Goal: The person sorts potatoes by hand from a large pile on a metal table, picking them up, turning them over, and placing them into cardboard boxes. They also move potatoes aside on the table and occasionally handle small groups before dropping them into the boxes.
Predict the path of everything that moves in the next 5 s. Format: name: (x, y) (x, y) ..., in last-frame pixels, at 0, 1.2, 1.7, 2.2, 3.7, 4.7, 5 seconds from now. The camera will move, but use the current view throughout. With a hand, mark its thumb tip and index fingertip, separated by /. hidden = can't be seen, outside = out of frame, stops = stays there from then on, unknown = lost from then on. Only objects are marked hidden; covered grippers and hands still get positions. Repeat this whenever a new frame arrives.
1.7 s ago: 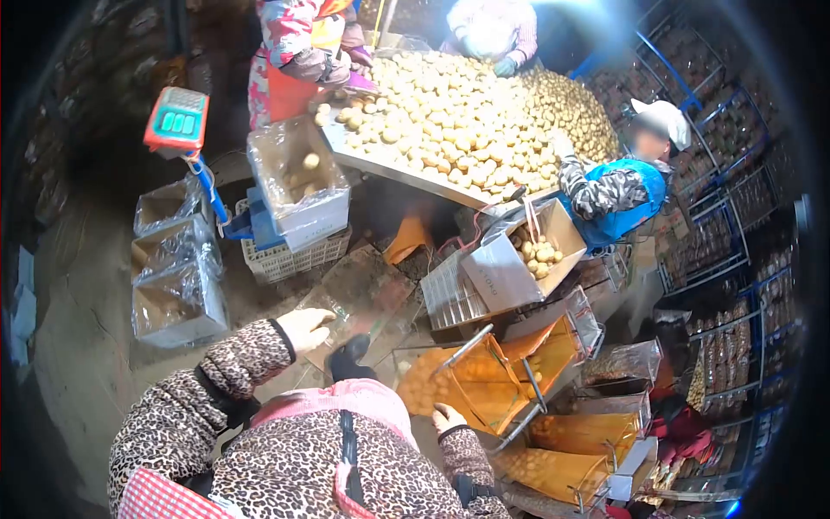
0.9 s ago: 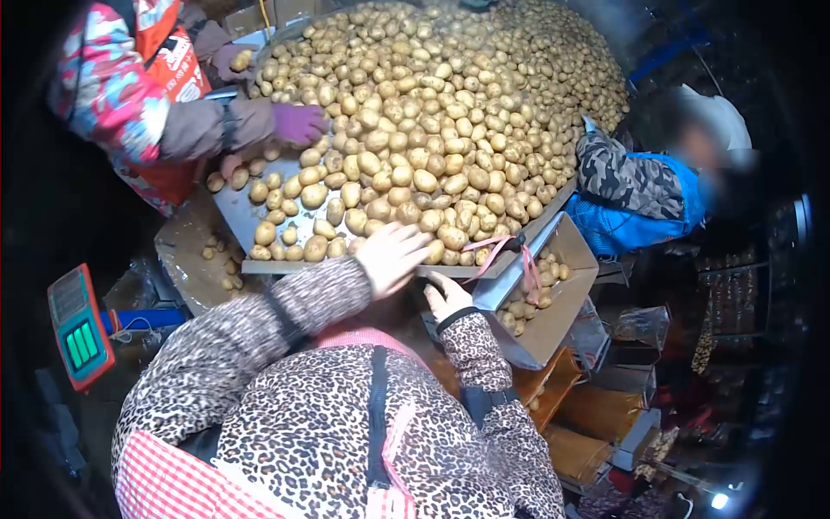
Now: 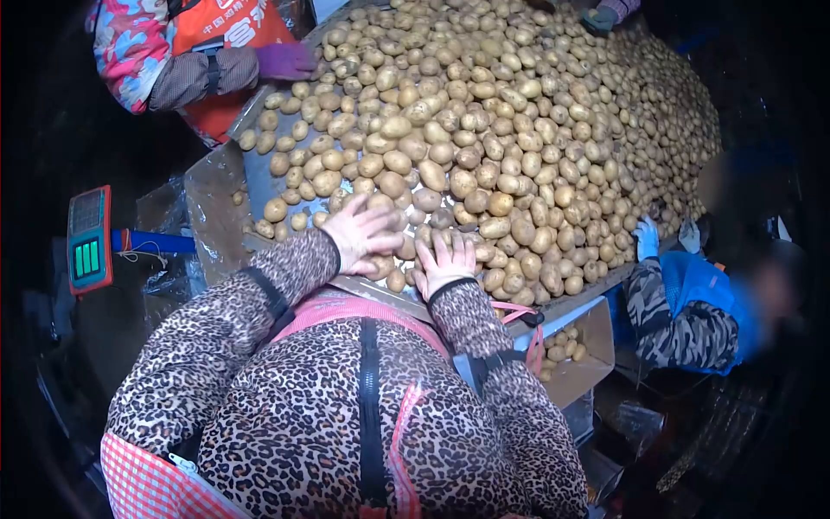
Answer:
handful of large potatoes: hidden hidden hidden hidden hidden (459, 303) (478, 321)
left hand: (372, 266)/(399, 233) (386, 220)/(406, 188) (347, 219)/(361, 197) (420, 170)/(430, 140) (369, 207)/(370, 203) (398, 142)/(404, 117) (410, 119)/(417, 105)
right hand: (416, 273)/(419, 241) (462, 286)/(479, 251) (422, 275)/(437, 231) (444, 296)/(442, 264) (426, 297)/(429, 272) (491, 290)/(451, 266) (511, 306)/(481, 284)

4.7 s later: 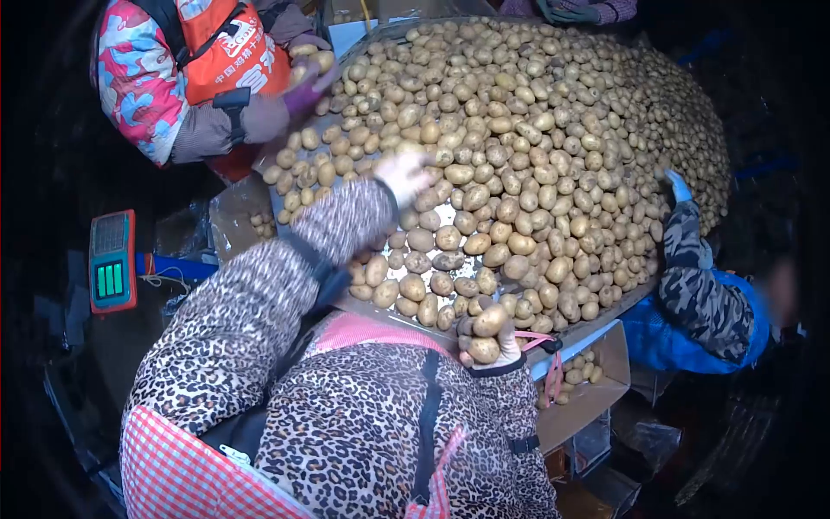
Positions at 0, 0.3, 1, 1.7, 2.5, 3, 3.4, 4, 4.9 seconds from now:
handful of large potatoes: (486, 333) (503, 349) (537, 388) (550, 480) (578, 456) hidden hidden hidden hidden
left hand: (425, 182)/(430, 157) (435, 159)/(440, 144) (533, 376)/(560, 351) (497, 343)/(499, 339) (494, 341)/(497, 340) (507, 374)/(511, 370) (496, 365)/(522, 347) (369, 255)/(379, 229) (433, 222)/(451, 205)
right hand: (516, 320)/(478, 299) (534, 334)/(506, 314) (563, 402)/(552, 373) (560, 501)/(572, 478) (592, 464)/(592, 445) (497, 508)/(491, 509) (542, 461)/(559, 456) (447, 282)/(473, 242) (512, 304)/(493, 302)

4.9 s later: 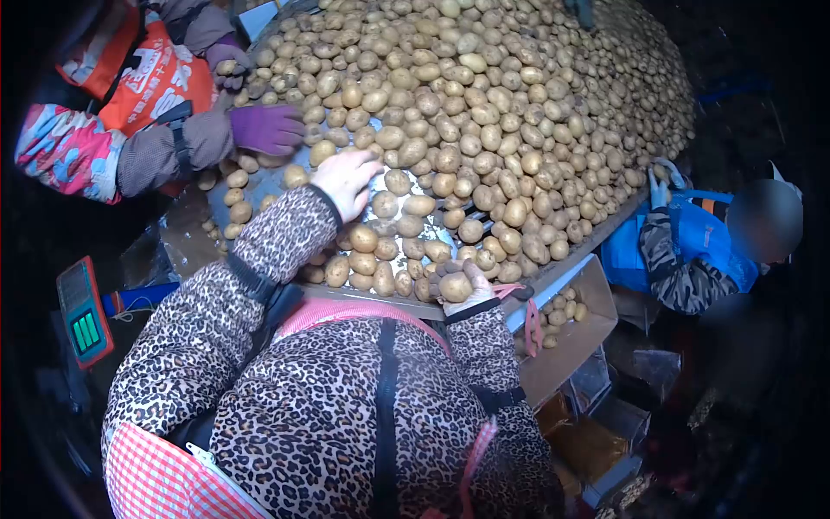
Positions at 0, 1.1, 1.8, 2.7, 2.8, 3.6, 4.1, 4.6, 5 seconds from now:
knobby potato: hidden hidden hidden (496, 303) (489, 308) (472, 297) (504, 316) (487, 329) (471, 339)
long pale potato: hidden hidden hidden hidden hidden hidden (374, 193) (399, 184) (450, 264)
left hand: (365, 188)/(379, 167) (373, 268)/(397, 253) (375, 255)/(395, 237) (335, 228)/(347, 198) (324, 253)/(339, 221) (370, 301)/(388, 277) (336, 260)/(354, 235) (380, 200)/(377, 190) (447, 256)/(467, 233)
right hand: (469, 257)/(448, 259) (415, 247)/(410, 213) (446, 211)/(467, 195) (506, 279)/(488, 275) (500, 270)/(483, 266) (467, 275)/(473, 260) (510, 277)/(500, 277) (487, 295)/(482, 280) (481, 307)/(469, 287)

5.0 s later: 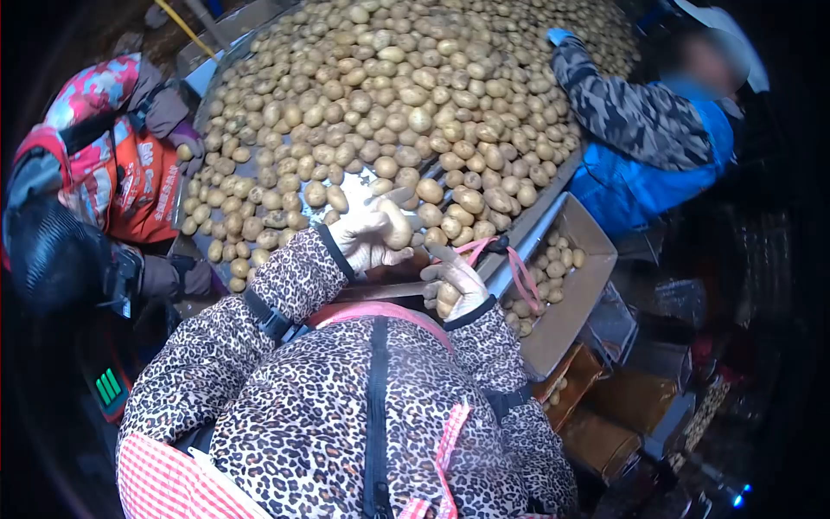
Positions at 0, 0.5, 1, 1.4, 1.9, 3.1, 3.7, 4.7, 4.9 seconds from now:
knobby potato: (447, 298) (461, 319) (534, 338) (551, 378) (561, 416) hidden hidden hidden hidden
long pale potato: (394, 224) (477, 281) (556, 315) (570, 359) (581, 400) hidden hidden hidden hidden
left hand: (383, 215)/(408, 195) (480, 237)/(494, 247) (432, 231)/(444, 237) (478, 254)/(483, 259) (496, 272)/(494, 273) (430, 285)/(444, 279) (321, 268)/(326, 260) (318, 280)/(327, 275) (328, 286)/(334, 278)
right hand: (446, 261)/(432, 248) (507, 288)/(464, 269) (563, 333)/(560, 302) (581, 368)/(567, 350) (577, 415)/(590, 394) (537, 437)/(557, 430) (377, 223)/(400, 189) (464, 229)/(487, 183) (424, 232)/(442, 176)

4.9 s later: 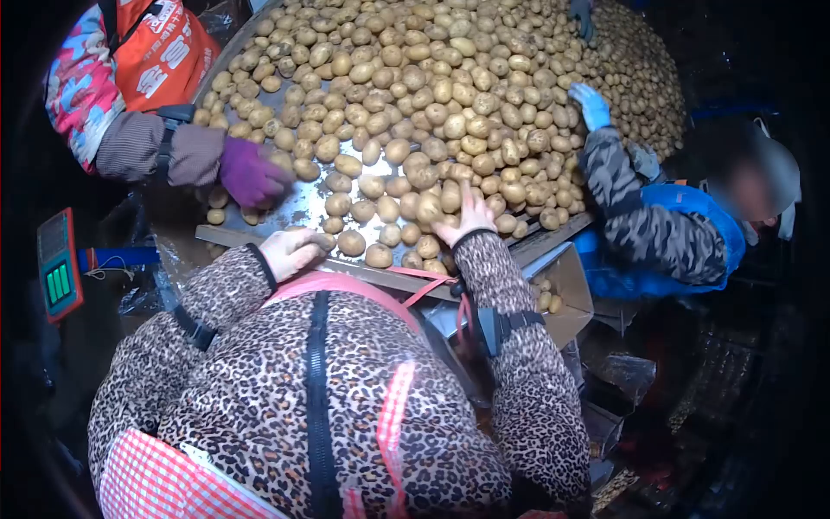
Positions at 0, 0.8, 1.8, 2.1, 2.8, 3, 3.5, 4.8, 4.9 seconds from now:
blemished round potato: hidden (422, 245) (426, 237) (423, 239) (394, 230) (382, 227) (415, 237) (390, 240) (384, 228)
left hand: (315, 249)/(323, 244) (293, 178)/(302, 148) (331, 234)/(355, 209) (306, 232)/(327, 210) (367, 240)/(388, 216) (387, 248)/(392, 195) (410, 260)/(395, 218) (390, 220)/(399, 212) (381, 203)/(390, 203)
right hand: (431, 230)/(468, 182) (443, 256)/(464, 216) (436, 242)/(448, 214) (431, 226)/(444, 210) (390, 233)/(391, 214) (415, 202)/(393, 210) (446, 204)/(385, 205) (368, 253)/(388, 214) (375, 251)/(390, 216)

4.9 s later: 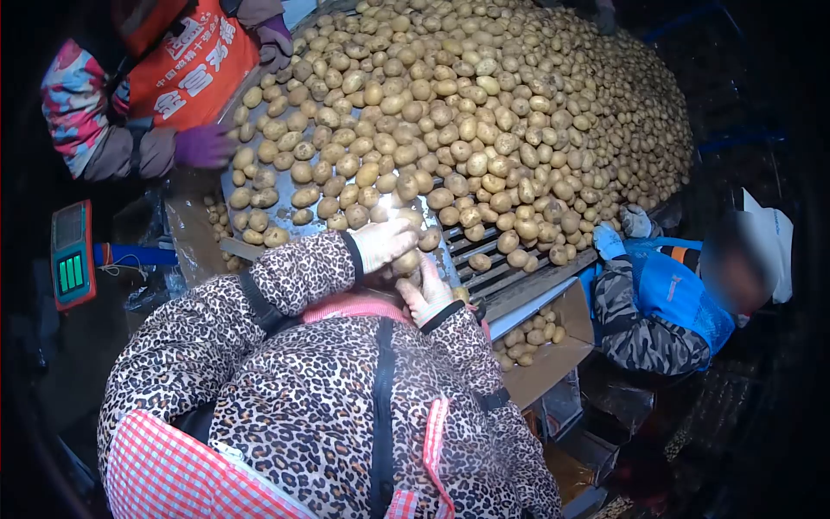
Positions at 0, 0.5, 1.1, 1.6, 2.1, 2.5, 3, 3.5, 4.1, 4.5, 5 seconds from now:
handful of small potatoes: hidden hidden hidden (439, 272) (445, 289) (465, 287) (480, 274) (485, 288) (463, 292) (459, 292) (467, 309)
left hand: (411, 246)/(417, 244) (395, 225)/(412, 190) (352, 263)/(371, 225) (383, 190)/(390, 187) (450, 216)/(450, 202) (454, 190)/(451, 174) (431, 125)/(435, 119) (479, 138)/(478, 116) (441, 126)/(443, 105) (401, 203)/(417, 181) (470, 120)/(466, 113)
right hand: (399, 285)/(413, 252) (454, 279)/(468, 254) (389, 263)/(379, 243) (449, 259)/(444, 251) (461, 253)/(438, 255) (475, 254)/(454, 253) (504, 264)/(484, 251) (512, 275)/(493, 250) (493, 277)/(469, 263) (490, 278)/(467, 265) (493, 293)/(472, 282)

